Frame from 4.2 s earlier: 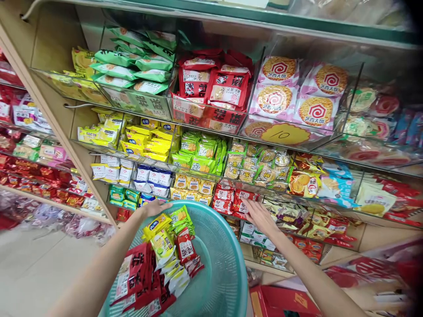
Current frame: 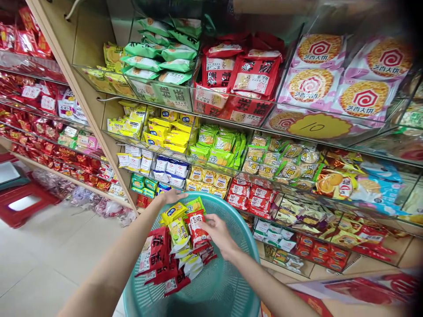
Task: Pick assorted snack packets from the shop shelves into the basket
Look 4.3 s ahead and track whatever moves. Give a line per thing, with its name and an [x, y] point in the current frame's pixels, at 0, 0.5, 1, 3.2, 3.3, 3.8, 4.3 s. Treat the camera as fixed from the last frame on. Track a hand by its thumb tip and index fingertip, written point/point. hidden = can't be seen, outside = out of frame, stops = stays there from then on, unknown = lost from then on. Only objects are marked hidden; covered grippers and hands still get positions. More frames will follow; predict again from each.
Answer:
teal plastic basket: [192, 269] [192, 257] [192, 254] hidden [192, 254] [191, 259] [191, 261]
small red snack packet with white label: hidden hidden hidden [260, 195] [260, 194] [264, 198] [232, 214]
right hand: [200, 222]/[203, 219] [194, 221]/[201, 214] [242, 203]/[240, 198] [271, 189]/[271, 187] [272, 188]/[271, 189] [272, 201]/[271, 202] [237, 217]/[236, 215]

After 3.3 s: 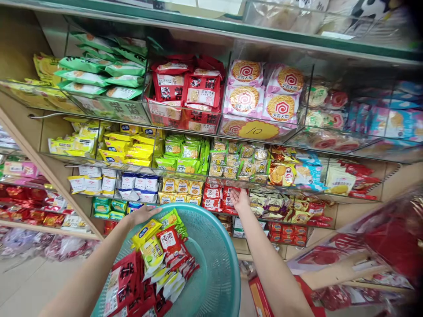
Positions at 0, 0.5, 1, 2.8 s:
teal plastic basket: [171, 276] [170, 282] [170, 285] [174, 268]
small red snack packet with white label: [231, 195] [234, 198] [206, 221] [199, 229]
right hand: [241, 188]/[239, 189] [241, 200]/[240, 201] [211, 223]/[210, 221] [203, 228]/[202, 229]

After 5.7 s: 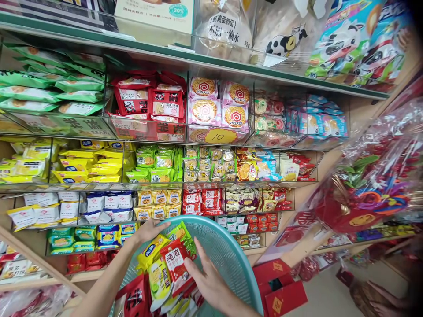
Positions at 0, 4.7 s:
teal plastic basket: [188, 286] [211, 267]
small red snack packet with white label: [176, 262] [196, 263]
left hand: [170, 225]/[167, 229] [189, 222]/[181, 232]
right hand: [190, 262]/[196, 239] [239, 214]/[235, 207]

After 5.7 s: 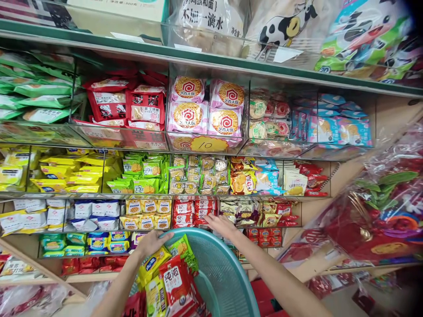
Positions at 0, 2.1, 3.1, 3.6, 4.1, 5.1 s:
teal plastic basket: [192, 294] [196, 286] [193, 291] [194, 292] [194, 294] [193, 296]
small red snack packet with white label: [174, 283] [182, 272] [181, 271] [181, 271] [181, 272] [179, 276]
small red snack packet with white label: hidden hidden [204, 210] [205, 216] [212, 239] [205, 279]
left hand: [172, 235]/[167, 243] [178, 230]/[171, 240] [177, 230]/[173, 237] unknown
right hand: [210, 223]/[205, 219] [210, 209]/[207, 206] [212, 217]/[206, 211] [215, 222]/[211, 215] [212, 247]/[217, 235] [208, 284]/[208, 278]

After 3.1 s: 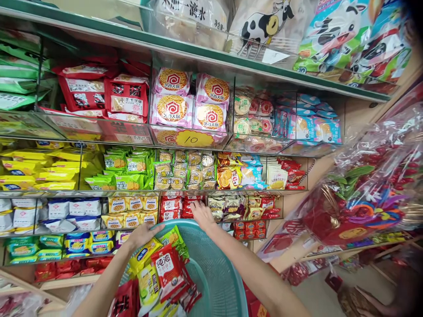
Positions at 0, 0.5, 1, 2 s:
small red snack packet with white label: [192, 207] [192, 212] [198, 234] [191, 274]
right hand: [199, 213]/[194, 208] [202, 218]/[198, 211] [197, 242]/[203, 230] [193, 279]/[194, 273]

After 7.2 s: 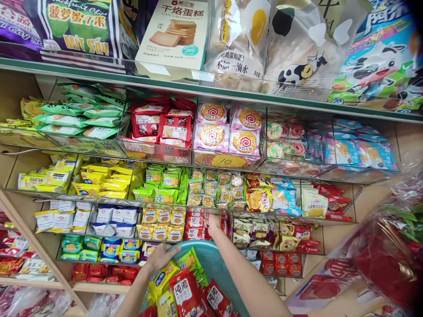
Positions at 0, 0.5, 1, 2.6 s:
teal plastic basket: [197, 298] [196, 312] hidden outside
small red snack packet with white label: [216, 299] [217, 300] hidden [223, 289]
bunch of small red snack packets: [215, 223] [214, 226] [219, 267] hidden
right hand: [207, 212]/[209, 208] [214, 214]/[215, 215] [233, 264]/[233, 265] unknown

